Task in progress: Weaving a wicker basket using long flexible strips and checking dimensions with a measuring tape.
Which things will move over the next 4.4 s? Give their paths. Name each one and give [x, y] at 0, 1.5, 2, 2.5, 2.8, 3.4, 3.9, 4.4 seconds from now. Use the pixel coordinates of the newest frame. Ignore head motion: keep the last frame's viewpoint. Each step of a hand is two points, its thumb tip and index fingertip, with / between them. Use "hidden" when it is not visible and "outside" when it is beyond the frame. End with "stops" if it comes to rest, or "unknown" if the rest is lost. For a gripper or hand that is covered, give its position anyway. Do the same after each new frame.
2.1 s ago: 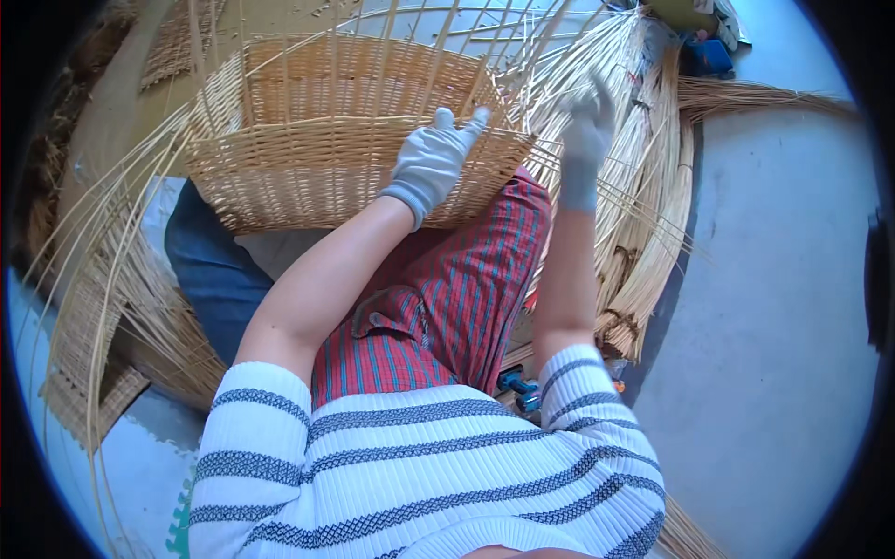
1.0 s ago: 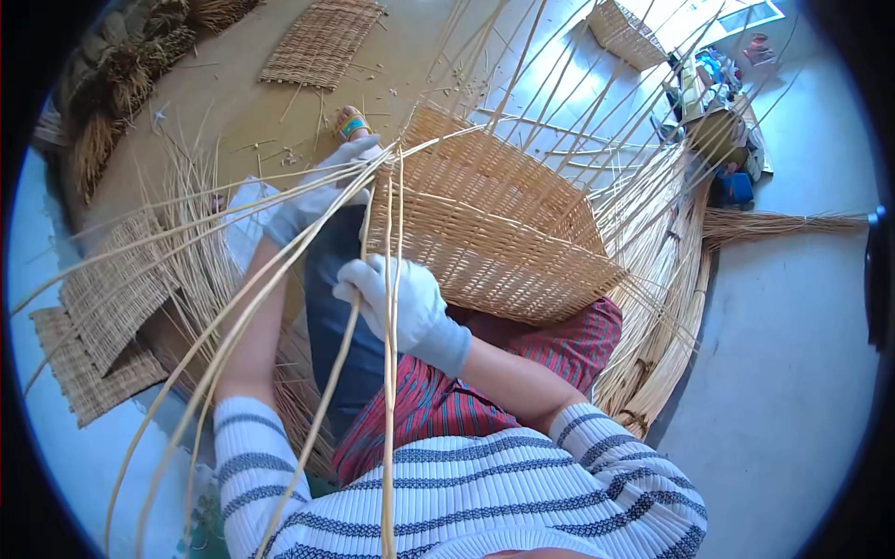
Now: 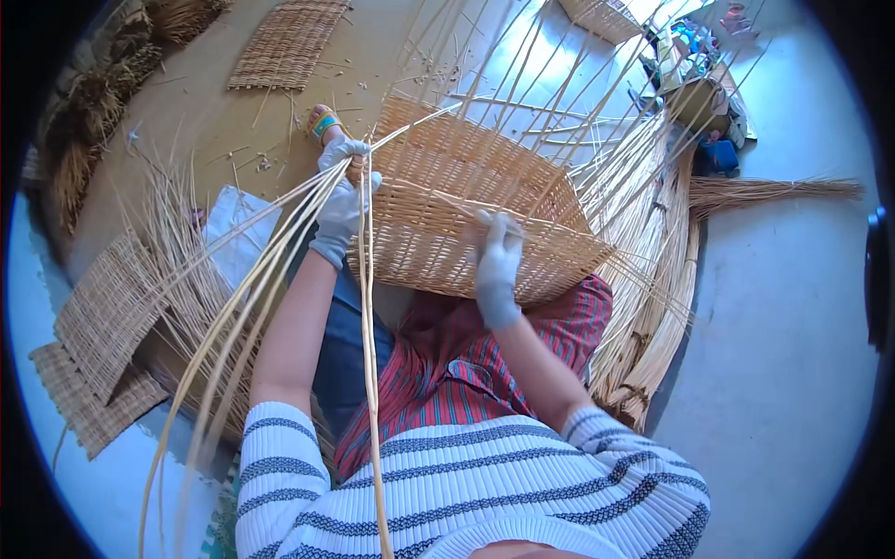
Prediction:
rectangular wicker basket: [473, 207] [528, 219] [556, 229] [525, 221] [526, 225] [528, 223] [492, 213] [487, 210]
long wicker strip: [468, 212] [556, 219] [597, 241] [599, 243] hidden hidden hidden hidden
long wicker strip: hidden hidden hidden hidden [258, 390] [419, 171] [445, 116] [481, 202]
left hand: [374, 175]/[363, 146] [473, 221]/[504, 197] [547, 235]/[575, 220] [581, 260]/[597, 247] [350, 201]/[335, 194] [348, 215]/[311, 169] [396, 225]/[408, 169] [412, 203]/[434, 169]
right hand: [487, 207]/[488, 190] [587, 198]/[593, 187] [632, 241]/[643, 238] [614, 238]/[618, 235] [552, 257]/[554, 239] [441, 210]/[445, 188] [462, 91]/[470, 46] [532, 209]/[529, 201]

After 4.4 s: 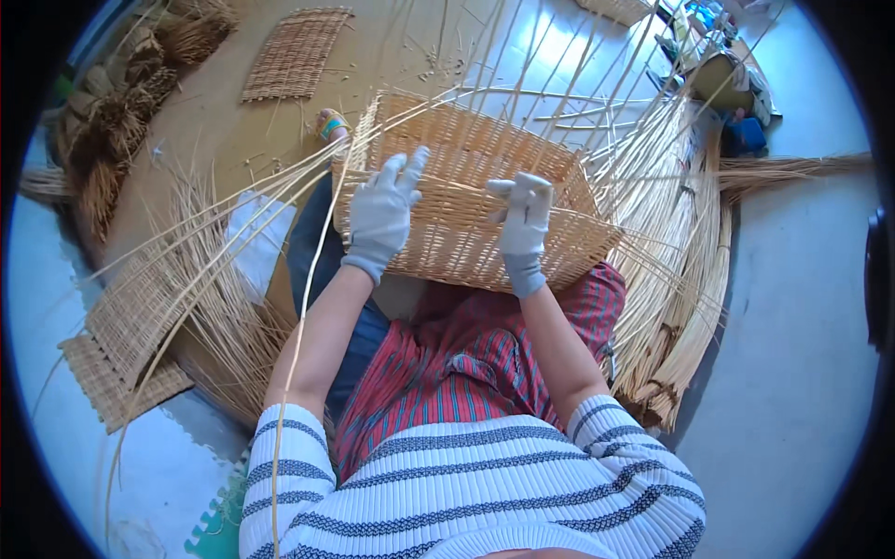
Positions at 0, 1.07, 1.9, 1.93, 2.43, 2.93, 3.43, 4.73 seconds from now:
rectangular wicker basket: [468, 193] [467, 195] [472, 198] [472, 199] [447, 191] [458, 190] [458, 190] [473, 195]
long wicker strip: [468, 187] [565, 210] hidden hidden hidden hidden hidden hidden
long wicker strip: hidden hidden hidden hidden [311, 301] [387, 279] [508, 199] [445, 220]
left hand: [402, 194]/[418, 158] [507, 215]/[537, 194] [401, 199]/[398, 190] [360, 191]/[354, 187] [325, 183]/[329, 147] [359, 194]/[355, 167] [368, 173]/[354, 148] [337, 178]/[349, 172]
right hand: [520, 190]/[518, 182] [607, 191]/[628, 176] [586, 228]/[585, 218] [567, 226]/[566, 215] [307, 263]/[311, 246] [369, 251]/[361, 234] [559, 200]/[544, 195] [478, 224]/[465, 222]

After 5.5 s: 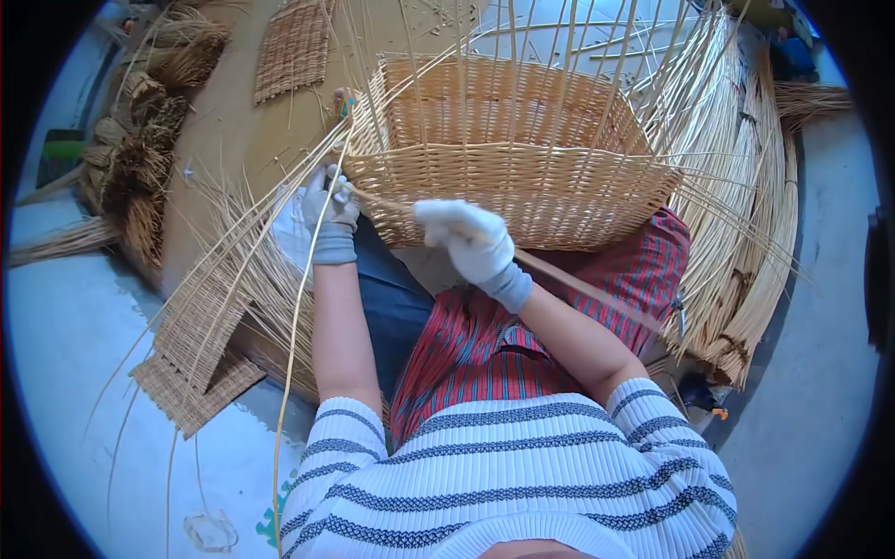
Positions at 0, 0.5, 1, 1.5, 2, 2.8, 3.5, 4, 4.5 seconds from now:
long wicker strip: [517, 254] [507, 185] [486, 201] [441, 272] [414, 375] [291, 362] [352, 350] [395, 327] [508, 171]
left hand: [317, 162]/[326, 158] [304, 175]/[311, 179] [325, 184]/[308, 162] [284, 264]/[258, 252] [351, 186]/[321, 163] [334, 178]/[304, 161] [338, 165]/[326, 161] [354, 160]/[342, 145] [359, 156]/[349, 147]
right hand: [439, 227]/[422, 214] [422, 186]/[416, 176] [405, 190]/[390, 199] [355, 282]/[341, 276] [356, 311]/[326, 294] [281, 272]/[273, 258] [308, 238]/[306, 226] [333, 240]/[319, 221] [427, 157]/[419, 151]

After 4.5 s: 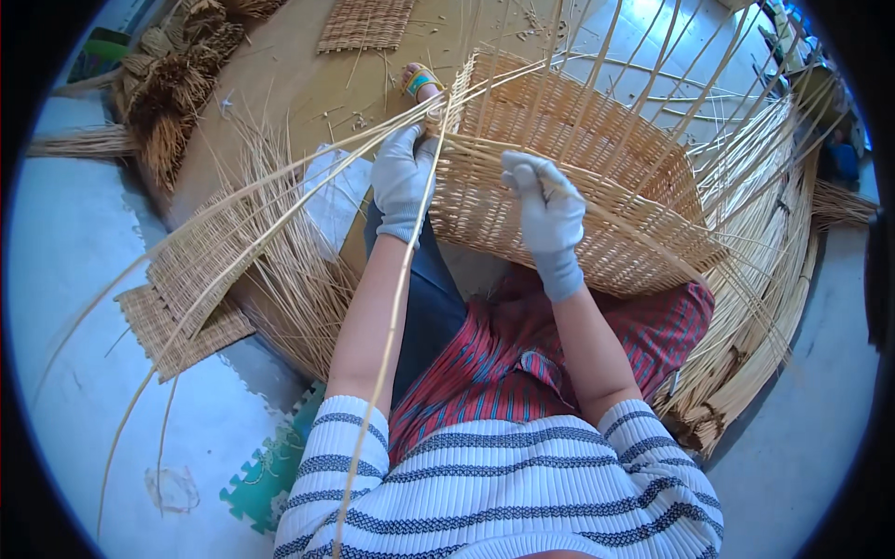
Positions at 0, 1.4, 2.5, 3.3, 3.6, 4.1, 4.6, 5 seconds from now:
rectangular wicker basket: [566, 175] [561, 179] [567, 178] [585, 205] [579, 232] [588, 235] [587, 235] [578, 235]
long wicker strip: [587, 205] [574, 175] [681, 227] hidden hidden hidden hidden hidden
long wicker strip: hidden hidden hidden hidden hidden [439, 171] [462, 188] [494, 232]
left hand: [438, 140]/[428, 127] [464, 157]/[451, 145] [638, 226]/[674, 205] [452, 209]/[432, 193] [448, 275]/[433, 247] [432, 234]/[416, 218] [433, 235]/[412, 215] [421, 235]/[402, 228]
right hand: [518, 168]/[510, 158] [606, 178]/[604, 166] [703, 218]/[720, 202] [494, 180]/[515, 141] [450, 118]/[485, 126] [457, 130]/[447, 121] [513, 155]/[485, 121] [556, 230]/[527, 228]

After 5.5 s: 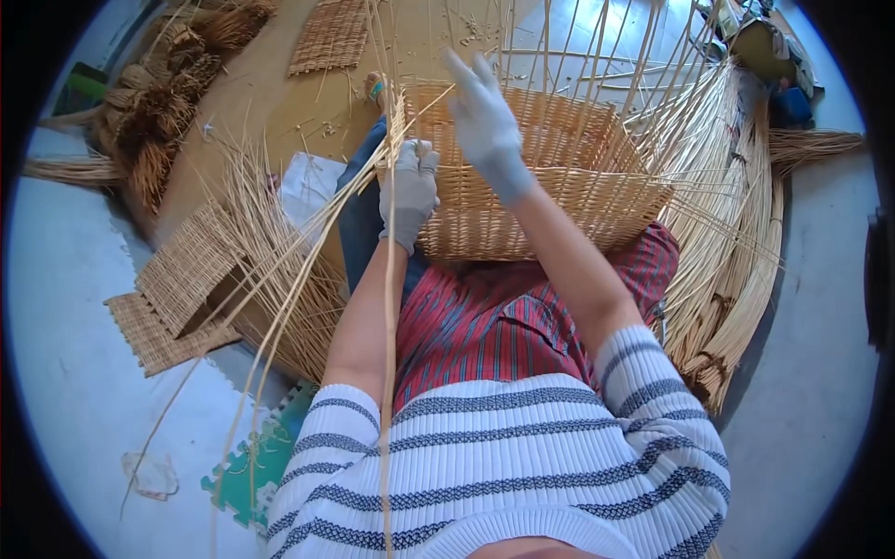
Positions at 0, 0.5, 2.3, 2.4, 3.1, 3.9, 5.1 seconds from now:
rectangular wicker basket: [524, 175] [523, 177] [504, 164] [504, 164] [520, 165] stops
long wicker strip: [489, 165] [532, 168] hidden hidden hidden hidden hidden
long wicker strip: hidden hidden [429, 203] [443, 199] [446, 167] [439, 195] [541, 163]
left hand: [435, 154]/[431, 148] [489, 190]/[517, 154] [398, 189]/[397, 159] [399, 188]/[395, 160] [402, 170]/[386, 161] [397, 186]/[379, 146] [460, 189]/[479, 157]
right hand: [458, 101]/[461, 70] [545, 117]/[547, 90] [458, 235]/[445, 220] [471, 216]/[461, 203] [418, 79]/[432, 22] [465, 205]/[453, 202] [574, 136]/[596, 112]

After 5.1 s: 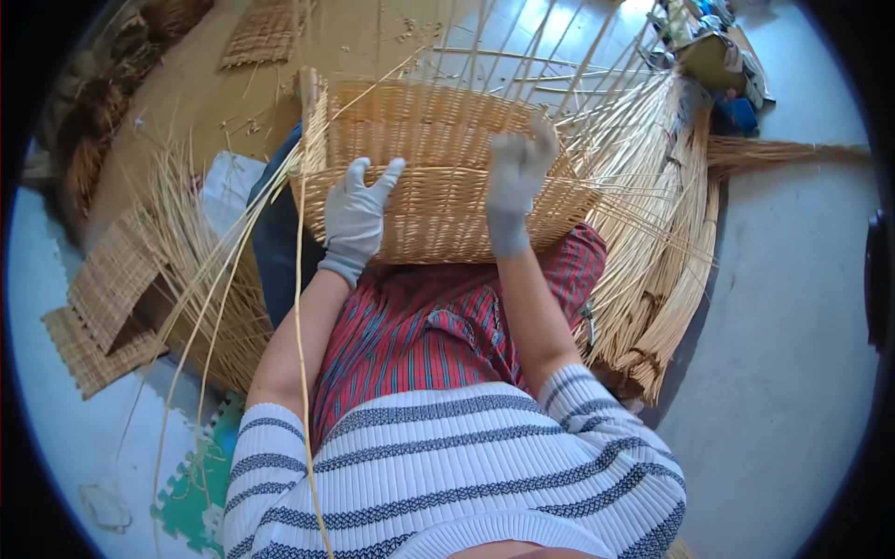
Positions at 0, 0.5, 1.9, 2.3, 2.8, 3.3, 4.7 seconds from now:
long wicker strip: [461, 168] [506, 175] hidden hidden hidden hidden hidden
long wicker strip: hidden hidden [292, 149] [302, 142] [309, 136] [369, 169] [446, 175]
left hand: [376, 194]/[397, 161] [444, 197]/[474, 167] [298, 173]/[283, 155] [305, 189]/[295, 176] [310, 195]/[298, 179] [314, 203]/[310, 194] [426, 202]/[436, 152]
right hand: [498, 139]/[525, 115] [546, 204]/[560, 185] [315, 93]/[359, 93] [338, 109]/[344, 87] [352, 101]/[325, 96] [430, 160]/[410, 159] [465, 130]/[477, 95]

